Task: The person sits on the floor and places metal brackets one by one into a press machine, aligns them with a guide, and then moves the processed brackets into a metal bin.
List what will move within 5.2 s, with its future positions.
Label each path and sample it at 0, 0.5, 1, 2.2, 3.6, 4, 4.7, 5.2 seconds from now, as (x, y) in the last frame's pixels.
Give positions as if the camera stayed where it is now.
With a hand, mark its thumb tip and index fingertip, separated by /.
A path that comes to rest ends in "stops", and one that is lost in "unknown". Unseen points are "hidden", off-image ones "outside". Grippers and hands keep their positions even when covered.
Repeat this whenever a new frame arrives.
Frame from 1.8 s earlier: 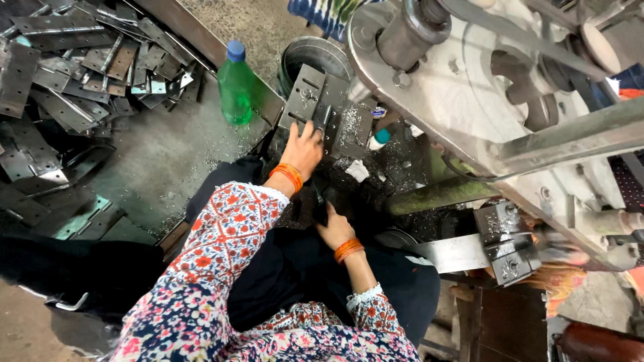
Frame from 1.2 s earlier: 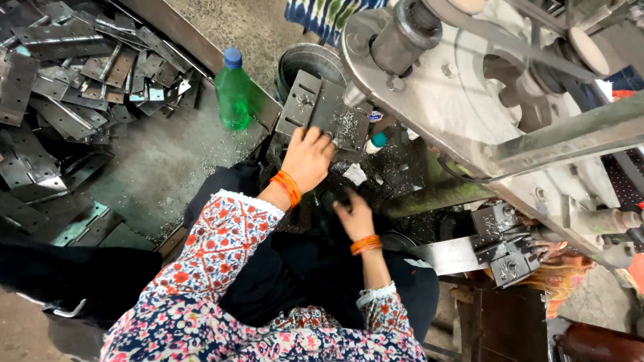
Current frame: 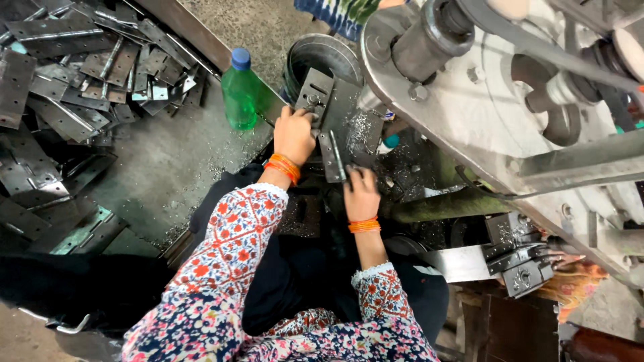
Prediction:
steel hinge: (335, 156) (335, 130) (338, 127) (348, 106) (347, 95) stops
steel hinge: hidden hidden hidden hidden hidden hidden (110, 166) (163, 163)
machine lever with black handle: hidden hidden (320, 230) (319, 234) (330, 208) stops
left hand: (314, 130)/(316, 119) (322, 154)/(323, 148) (325, 155)/(325, 148) (335, 136)/(335, 131) (247, 119)/(233, 104) (76, 167)/(43, 157) (129, 187)/(109, 171) (148, 172)/(119, 146)
right hand: (347, 183)/(349, 167) (332, 195)/(345, 166) (313, 238)/(326, 221) (311, 242)/(329, 221) (328, 224)/(340, 202) stops

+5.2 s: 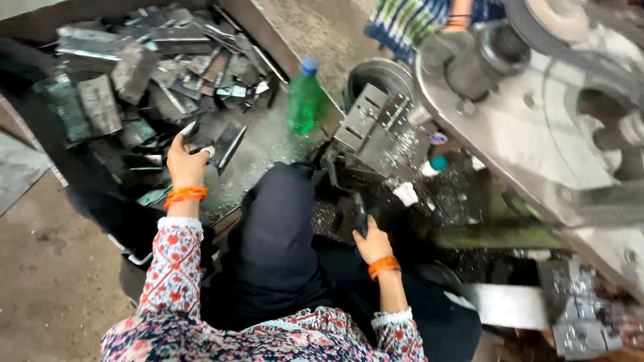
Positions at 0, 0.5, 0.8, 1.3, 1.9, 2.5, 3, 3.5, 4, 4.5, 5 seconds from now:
steel hinge: (396, 114) (396, 114) (396, 114) (394, 108) (398, 103) (400, 90) (399, 94) hidden hidden hidden hidden
steel hinge: (223, 144) (373, 146) (371, 148) (378, 142) (381, 137) (384, 122) (386, 122) (389, 116) (389, 116) (377, 141) (380, 151)
machine lever with black handle: (361, 218) (356, 220) (357, 222) (357, 225) (351, 230) (347, 230) (340, 237) (352, 230) (350, 231) (359, 222) (360, 220)
left hand: (210, 149)/(194, 124) (354, 142)/(361, 130) (361, 180)/(358, 163) (361, 155)/(371, 146) (367, 157)/(370, 143) (371, 144)/(371, 136) (372, 143)/(372, 137) (376, 142)/(375, 131) (374, 141)/(375, 132) (362, 164)/(363, 155) (368, 162)/(377, 148)
right hand: (354, 232)/(369, 214) (350, 233)/(366, 214) (350, 234)/(367, 214) (351, 237)/(368, 216) (343, 236)/(361, 218) (340, 237)/(358, 220) (335, 240)/(351, 226) (344, 240)/(362, 221) (343, 240)/(359, 222) (353, 233)/(369, 214) (387, 203)/(409, 188)

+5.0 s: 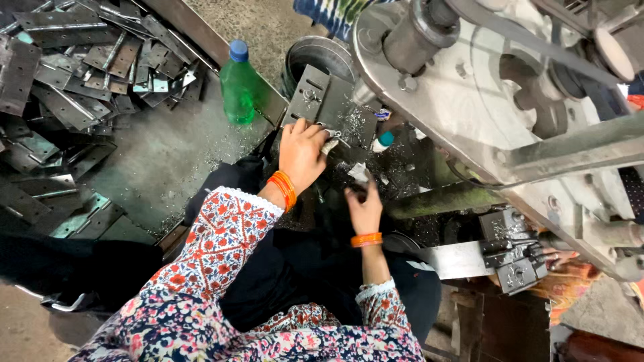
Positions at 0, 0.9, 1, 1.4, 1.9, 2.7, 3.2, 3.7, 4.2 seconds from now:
steel hinge: (330, 141) (331, 125) (331, 124) (330, 121) (332, 111) (337, 104) (340, 96) stops
machine lever with black handle: (325, 210) (326, 207) (326, 206) (311, 226) (311, 228) (312, 225) (315, 227) (327, 212) (322, 203)
left hand: (321, 153)/(327, 137) (316, 150)/(319, 140) (317, 148)/(318, 139) (317, 148)/(317, 137) (321, 138)/(320, 132) (326, 135)/(326, 124) (330, 128)/(326, 120) (300, 116)/(294, 97) (100, 170)/(98, 165)
right hand: (348, 190)/(367, 170) (328, 182)/(338, 158) (322, 216)/(336, 188) (304, 235)/(321, 216) (305, 234)/(319, 215) (306, 230)/(319, 214) (308, 235)/(323, 214) (322, 223)/(333, 204) (318, 215)/(328, 194)

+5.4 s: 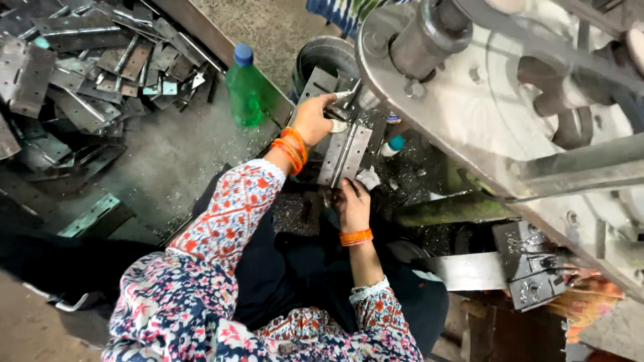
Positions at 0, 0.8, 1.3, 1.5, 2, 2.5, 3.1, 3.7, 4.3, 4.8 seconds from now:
steel hinge: (349, 95) (352, 91) (355, 90) (357, 84) (353, 77) (357, 77) hidden hidden hidden hidden
steel hinge: (344, 155) (334, 127) (337, 124) (339, 119) (336, 113) (339, 112) (339, 113) (343, 106) (343, 95) (340, 104)
machine lever with black handle: hidden (331, 218) (318, 237) (326, 230) (322, 229) (334, 217) (334, 219) (320, 231) (319, 233) (329, 220)
left hand: (338, 120)/(338, 93) (329, 145)/(329, 140) (338, 153)/(335, 139) (338, 151)/(333, 141) (335, 139)/(332, 132) (337, 140)/(332, 134) (333, 134)/(333, 129) (339, 126)/(340, 114) (336, 121)/(337, 112) (331, 133)/(330, 125)
right hand: (344, 182)/(342, 178) (322, 229)/(338, 204) (312, 241)/(329, 226) (315, 238)/(333, 218) (313, 236)/(329, 218) (331, 231)/(346, 205) (328, 231)/(343, 210) (312, 242)/(330, 219) (311, 239)/(329, 222) (322, 233)/(337, 207)

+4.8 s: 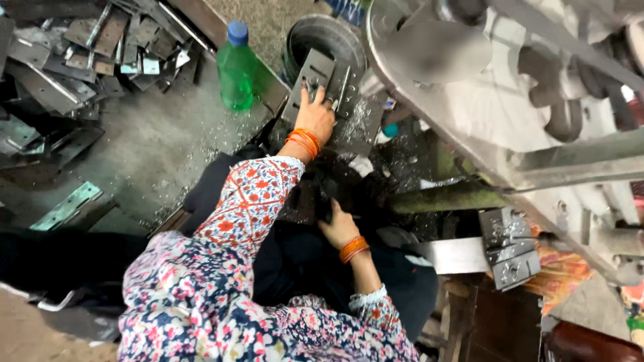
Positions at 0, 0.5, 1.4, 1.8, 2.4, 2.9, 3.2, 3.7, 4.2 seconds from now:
steel hinge: (342, 90) (333, 121) (349, 132) (333, 121) (334, 114) (334, 111) (336, 98) (338, 90) (343, 87)
machine lever with black handle: (325, 208) (326, 205) hidden hidden (324, 206) (312, 217) (324, 203) (317, 208) (308, 213)
left hand: (329, 120)/(328, 111) (320, 142)/(320, 130) (318, 113)/(313, 82) (326, 161)/(321, 129) (318, 133)/(321, 126) (324, 134)/(326, 122) (327, 125)/(325, 119) (326, 120)/(323, 117) (328, 122)/(327, 112)
right hand: (319, 222)/(334, 195) (319, 217)/(335, 194) (357, 159)/(364, 147) (334, 164)/(335, 136) (318, 219)/(334, 194) (305, 227)/(321, 208) (321, 219)/(336, 193) (310, 220)/(326, 194) (303, 223)/(319, 204)

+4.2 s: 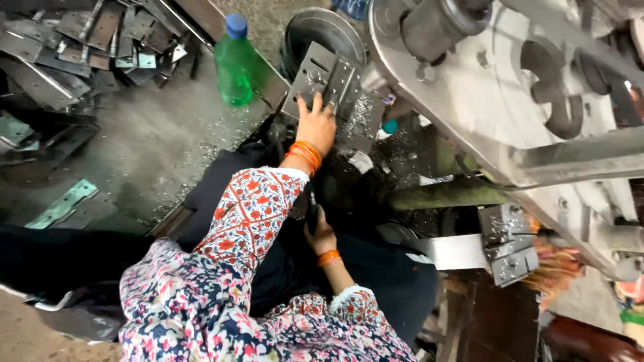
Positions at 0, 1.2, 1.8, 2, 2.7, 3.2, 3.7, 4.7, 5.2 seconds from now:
steel hinge: (345, 90) (349, 85) (349, 85) (349, 85) (349, 85) (349, 85) (349, 85) (357, 69) hidden
steel hinge with greenish sheen: (68, 207) (68, 207) (113, 194) (143, 189) (233, 127) (328, 137) (333, 121) (343, 105) (342, 101)
machine lever with black handle: (311, 216) (325, 201) (328, 202) (326, 203) (329, 209) (328, 210) (327, 206) (330, 205) (324, 214)
left hand: (331, 125)/(329, 115) (155, 117)/(143, 97) (120, 190)/(91, 171) (160, 195)/(111, 161) (222, 140)/(236, 112) (319, 133)/(340, 123) (329, 141)/(332, 136) (337, 133)/(330, 128) (332, 126)/(331, 118)
right hand: (307, 226)/(322, 207) (322, 216)/(331, 193) (323, 218)/(334, 194) (322, 219)/(336, 195) (323, 222)/(337, 197) (322, 224)/(337, 197) (323, 220)/(337, 194) (326, 219)/(339, 196) (319, 224)/(332, 201)

